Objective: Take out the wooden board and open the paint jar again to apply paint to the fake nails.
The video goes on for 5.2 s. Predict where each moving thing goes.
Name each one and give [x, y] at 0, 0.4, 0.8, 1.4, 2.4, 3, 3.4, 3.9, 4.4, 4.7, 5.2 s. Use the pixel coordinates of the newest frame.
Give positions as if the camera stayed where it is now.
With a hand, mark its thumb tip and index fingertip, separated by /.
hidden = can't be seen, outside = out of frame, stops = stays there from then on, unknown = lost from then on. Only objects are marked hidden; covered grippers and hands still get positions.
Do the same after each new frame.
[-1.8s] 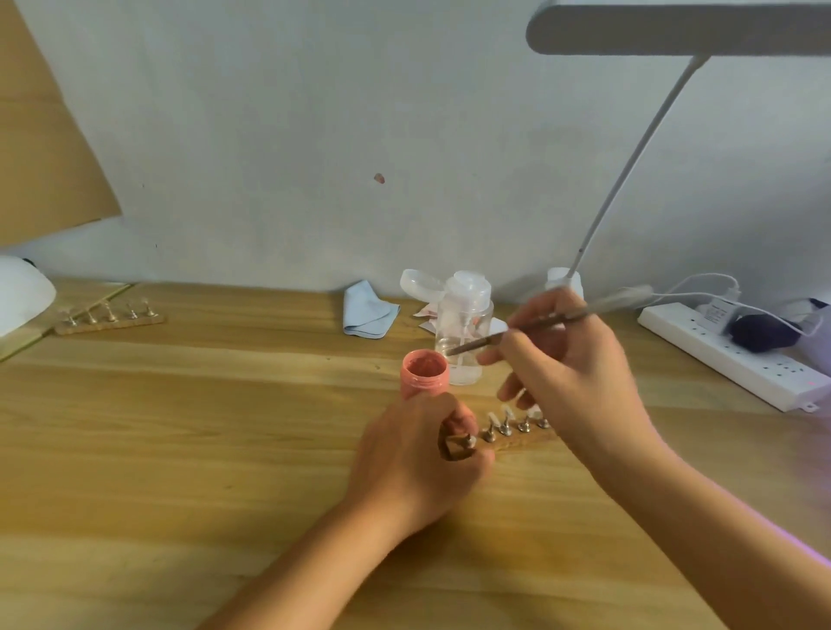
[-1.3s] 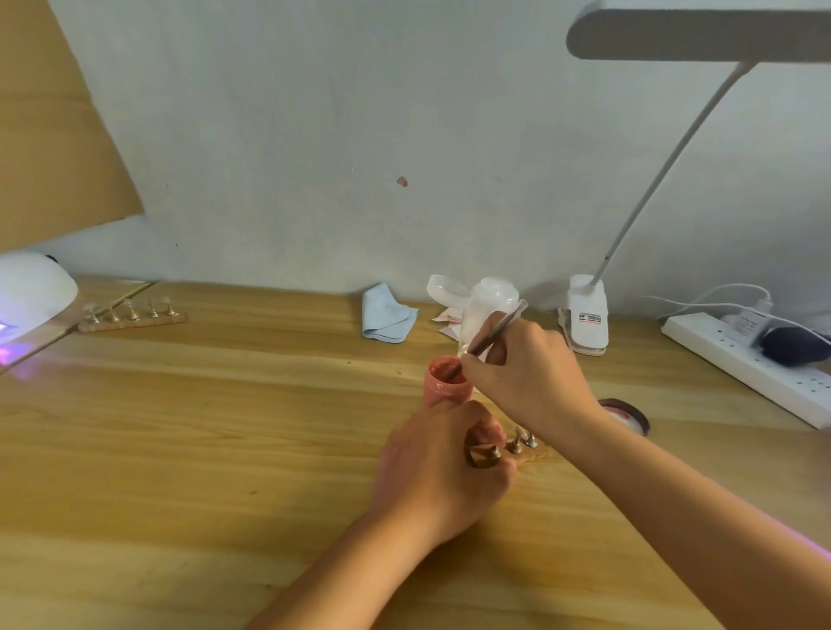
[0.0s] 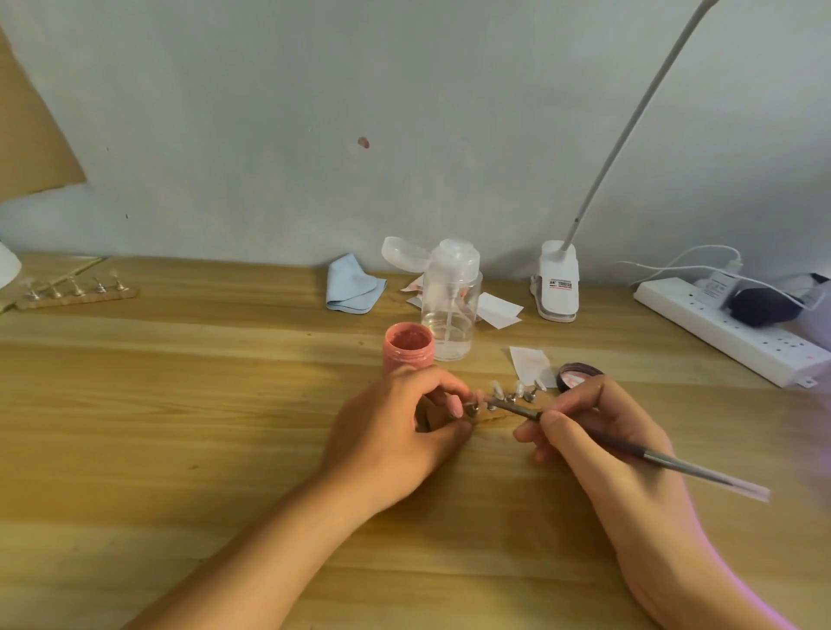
thin nail art brush: [626, 448] [586, 399] [455, 316] [629, 414] [610, 478] [633, 468] [624, 467] [625, 470] [631, 472] [630, 476] [457, 313]
right hand: [540, 417]/[550, 427] [516, 371]/[512, 362] [419, 318]/[433, 325] [551, 379]/[536, 389] [524, 431]/[536, 433] [547, 407]/[546, 408] [544, 417]/[549, 433] [541, 417]/[550, 435] [545, 423]/[557, 443] [542, 413]/[553, 408] [428, 322]/[437, 325]

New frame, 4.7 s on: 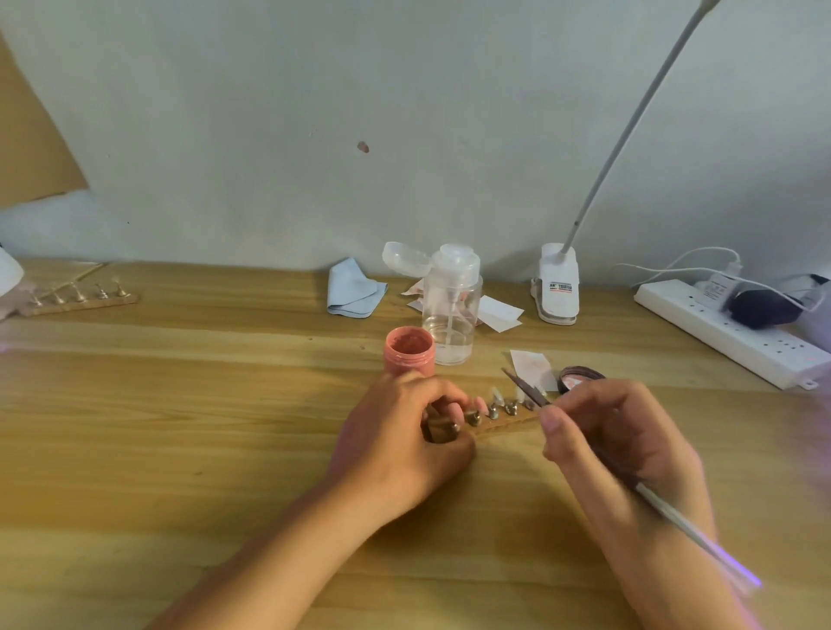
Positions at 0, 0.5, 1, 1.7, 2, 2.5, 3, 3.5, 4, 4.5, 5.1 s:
thin nail art brush: [631, 481] [458, 317] [601, 398] [622, 444] [637, 451] [634, 458] [656, 461] [578, 406] [471, 310] [463, 323] [626, 461]
left hand: [471, 435]/[479, 411] [474, 426]/[467, 404] [466, 427]/[458, 415] [473, 435]/[475, 412] [470, 438]/[476, 408] [469, 440]/[476, 412] [473, 439]/[474, 413] [468, 435]/[478, 406] [464, 430]/[459, 408] [463, 426]/[460, 402] [467, 429]/[472, 406]
right hand: [543, 418]/[554, 414] [429, 326]/[438, 330] [552, 370]/[528, 377] [553, 404]/[552, 420] [564, 409]/[567, 419] [549, 419]/[562, 428] [573, 421]/[579, 426] [509, 379]/[504, 371] [435, 310]/[443, 319] [434, 322]/[441, 327] [534, 418]/[546, 428]

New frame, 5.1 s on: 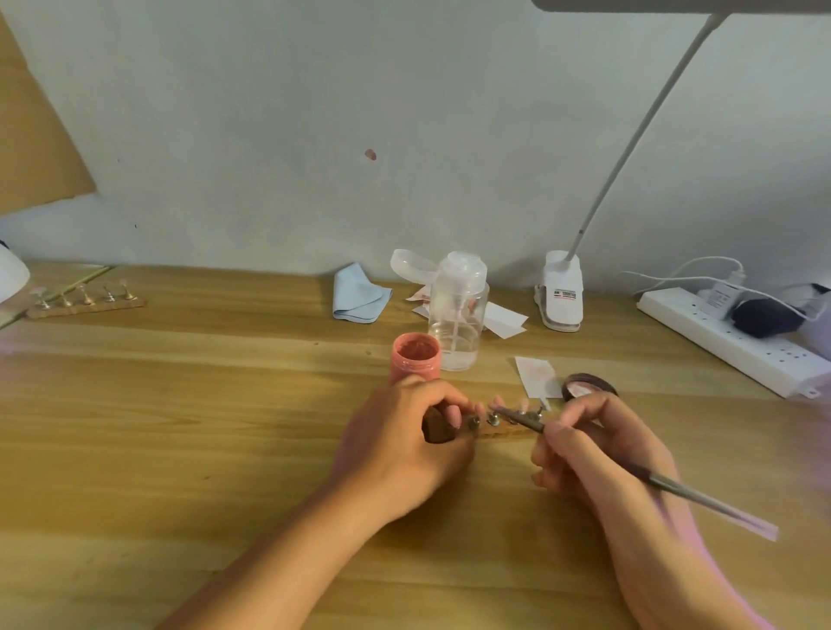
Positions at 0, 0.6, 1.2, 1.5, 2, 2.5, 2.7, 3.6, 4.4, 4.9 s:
thin nail art brush: [634, 470] [643, 506] [647, 522] [644, 475] [657, 477] [635, 487] [634, 491] [644, 486] [650, 479] [638, 477]
wooden stand with pink fake nails: [490, 426] [488, 416] [496, 416] [489, 423] [510, 440] [492, 431] [493, 429] [507, 437] [507, 424] [498, 426]
left hand: [474, 436]/[478, 413] [481, 435]/[477, 413] [496, 427]/[494, 401] [484, 438]/[463, 433] [487, 457]/[489, 418] [461, 440]/[473, 419] [469, 438]/[480, 415] [479, 452]/[477, 433] [489, 436]/[487, 412] [480, 447]/[477, 427]
right hand: [542, 426]/[554, 436] [571, 440]/[560, 418] [557, 448]/[567, 444] [546, 420]/[562, 424] [547, 430]/[572, 447] [538, 444]/[542, 437] [539, 438]/[541, 442] [544, 430]/[563, 439] [575, 442]/[581, 444] [554, 440]/[565, 448]

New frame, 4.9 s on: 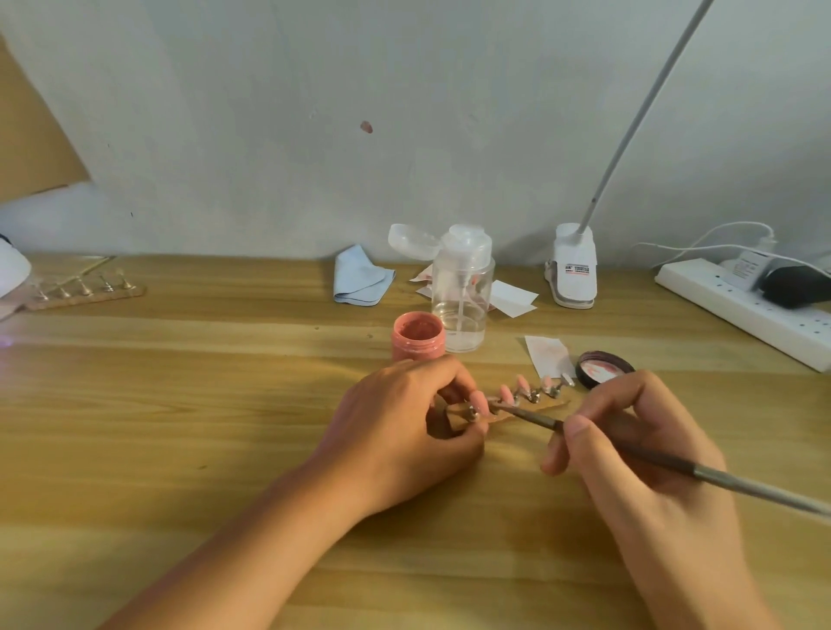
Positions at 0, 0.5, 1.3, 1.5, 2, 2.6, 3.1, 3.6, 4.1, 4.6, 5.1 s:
thin nail art brush: [662, 459] [520, 296] [642, 485] [631, 479] [650, 490] [653, 509] [671, 501] [664, 467] [654, 467] [648, 460] [658, 461]
left hand: [487, 429]/[484, 408] [479, 430]/[459, 411] [479, 426]/[462, 396] [480, 428]/[463, 398] [482, 431]/[466, 401] [487, 424]/[480, 401] [484, 426]/[474, 400] [478, 417]/[468, 400] [478, 418]/[470, 396] [478, 419]/[472, 395] [477, 416]/[477, 392]
right hand: [567, 420]/[579, 428] [463, 296]/[475, 303] [524, 422]/[552, 437] [524, 424]/[547, 437] [540, 427]/[560, 421] [538, 439]/[565, 438] [562, 419]/[584, 405] [560, 414]/[585, 432] [554, 418]/[577, 436] [557, 405]/[578, 431] [563, 403]/[581, 431]

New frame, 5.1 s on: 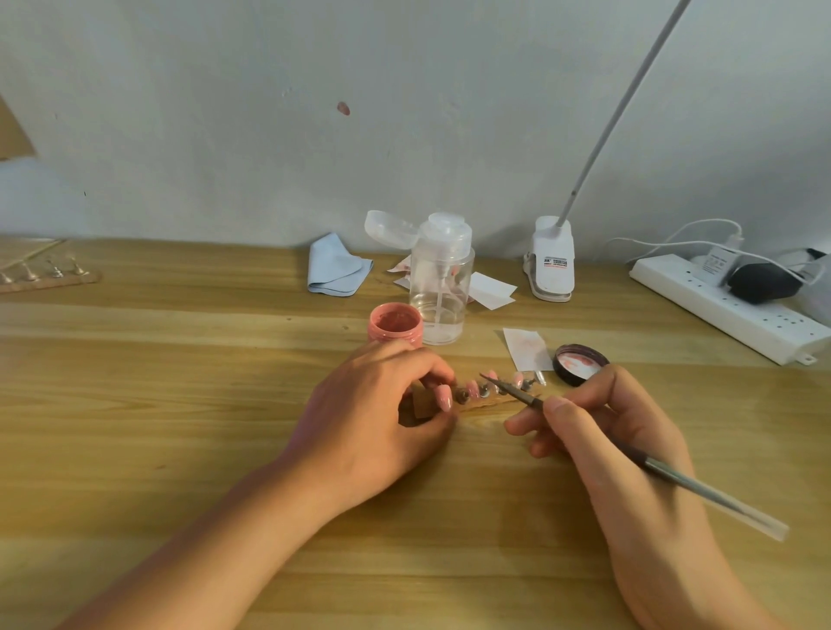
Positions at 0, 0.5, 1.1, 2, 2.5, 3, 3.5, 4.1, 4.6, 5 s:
thin nail art brush: [634, 455] [624, 466] [631, 465] [659, 475] [624, 466] [635, 472] [634, 480] [636, 497] stops
wooden stand with pink fake nails: [478, 397] [481, 397] [478, 398] [488, 384] [491, 384] [491, 385] [489, 386] [489, 393] stops
left hand: [455, 410]/[455, 386] [454, 403]/[461, 383] [456, 409]/[460, 389] [465, 406]/[471, 378] [462, 405]/[468, 377] [463, 405]/[469, 379] [460, 407]/[456, 382] [460, 409]/[460, 382] [461, 411]/[458, 387] [461, 410]/[456, 389]
right hand: [541, 397]/[559, 425] [528, 417]/[541, 426] [531, 411]/[546, 425] [567, 415]/[578, 418] [534, 392]/[530, 412] [542, 412]/[550, 424] [534, 424]/[542, 425] [533, 436]/[546, 421] stops

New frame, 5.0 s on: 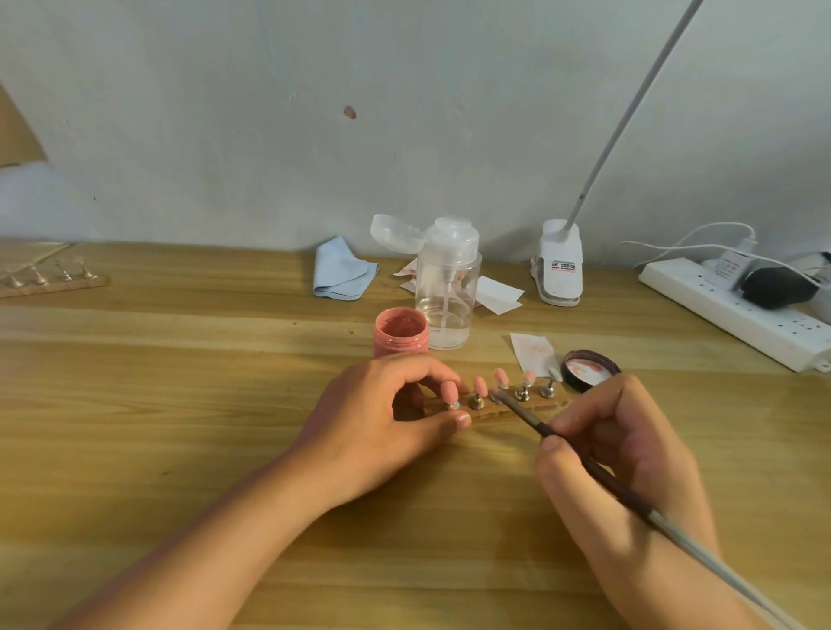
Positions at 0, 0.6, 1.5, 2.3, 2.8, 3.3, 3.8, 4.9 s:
thin nail art brush: [645, 512] [650, 503] [522, 310] [615, 390] [627, 501] [628, 498] [602, 500] [644, 475]
wooden stand with pink fake nails: [496, 403] [498, 401] [476, 411] [469, 408] [470, 402] stops
right hand: [542, 453]/[560, 433] [540, 444]/[558, 439] [474, 300]/[489, 318] [550, 364]/[534, 358] [534, 446]/[550, 433] [534, 439]/[550, 431] [523, 429]/[529, 413] [539, 432]/[539, 416]

